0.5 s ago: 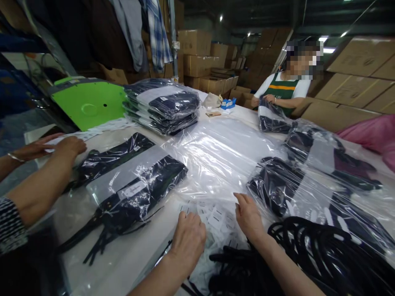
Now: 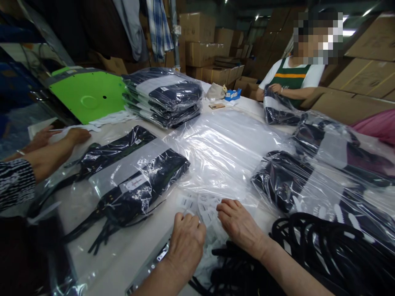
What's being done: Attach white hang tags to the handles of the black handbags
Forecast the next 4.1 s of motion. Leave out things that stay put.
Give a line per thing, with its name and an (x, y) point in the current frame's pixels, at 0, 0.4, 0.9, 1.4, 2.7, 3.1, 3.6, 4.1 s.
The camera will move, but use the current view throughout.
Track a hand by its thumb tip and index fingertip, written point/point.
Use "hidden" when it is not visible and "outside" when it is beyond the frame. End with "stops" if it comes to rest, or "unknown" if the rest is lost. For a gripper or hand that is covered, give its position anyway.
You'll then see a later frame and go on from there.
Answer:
left hand: (201, 228)/(202, 236) (201, 227)/(202, 236) (207, 225)/(204, 236) (214, 219)/(214, 226) (216, 224)/(216, 232) (210, 237)/(203, 244) (225, 221)/(224, 220) (228, 213)/(229, 221)
right hand: (220, 217)/(217, 221) (214, 220)/(214, 226) (221, 223)/(227, 226) (221, 214)/(224, 221) (232, 211)/(228, 215) (253, 193)/(252, 200) (254, 215)/(262, 224) (246, 224)/(244, 225)

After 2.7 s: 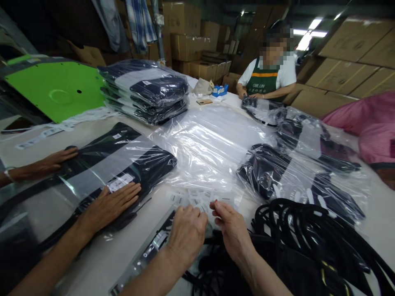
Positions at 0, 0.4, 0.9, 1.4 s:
left hand: (203, 215)/(203, 222) (197, 227)/(191, 235) (211, 211)/(210, 210) (214, 204)/(216, 211)
right hand: (216, 201)/(213, 205) (237, 182)/(236, 189) (238, 203)/(244, 211) (230, 211)/(228, 213)

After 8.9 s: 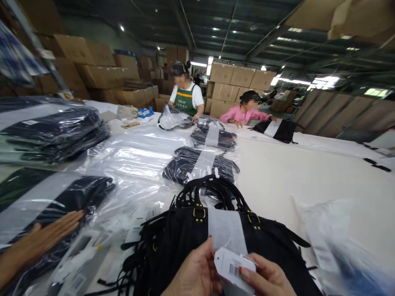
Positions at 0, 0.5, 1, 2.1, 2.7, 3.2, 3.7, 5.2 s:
white hang tag with string: (235, 268) (230, 270) (212, 256) (214, 229) (213, 234) hidden hidden (200, 240)
left hand: (215, 236)/(227, 258) (203, 236)/(203, 238) (201, 230)/(203, 231) (197, 207)/(197, 206) (202, 217)/(200, 210) (201, 212)/(199, 211) unknown

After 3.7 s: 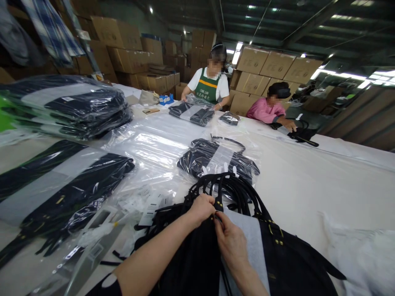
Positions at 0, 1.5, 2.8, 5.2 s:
white hang tag with string: hidden (212, 240) (207, 233) hidden
right hand: (217, 220)/(214, 213) (207, 215)/(210, 208) (208, 228)/(207, 233) unknown

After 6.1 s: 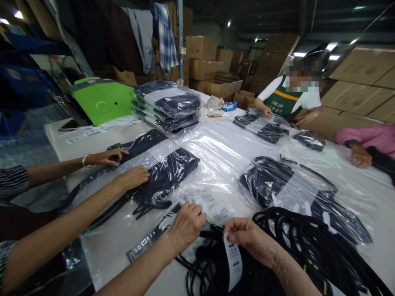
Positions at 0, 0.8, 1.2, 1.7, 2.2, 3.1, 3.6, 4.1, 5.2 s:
white barcode label strip: (233, 259) (237, 245) (236, 251) (241, 234) hidden hidden hidden hidden hidden
right hand: (229, 237)/(227, 236) (201, 226)/(202, 214) (205, 218)/(205, 217) (237, 209)/(238, 220) (229, 223)/(224, 228) (235, 221)/(234, 230) (385, 285)/outside outside outside

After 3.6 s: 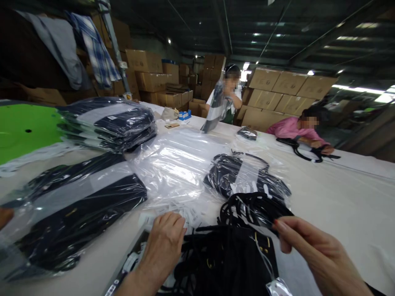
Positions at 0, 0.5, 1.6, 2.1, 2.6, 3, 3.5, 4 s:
white hang tag with string: (279, 289) (279, 289) outside outside outside outside outside outside
left hand: (183, 226)/(188, 227) (248, 233)/(258, 232) (256, 232)/(260, 237) (272, 244)/(270, 246) (268, 249)/(266, 253) (274, 259)/(279, 266) (274, 258)/(278, 264) (272, 256)/(277, 266)
right hand: (279, 224)/(281, 239) (301, 278)/outside (297, 287)/(287, 267) (305, 276)/(285, 260) (297, 284)/(281, 276) (287, 270)/(282, 272) (282, 259)/(275, 260) (281, 257)/(274, 259)

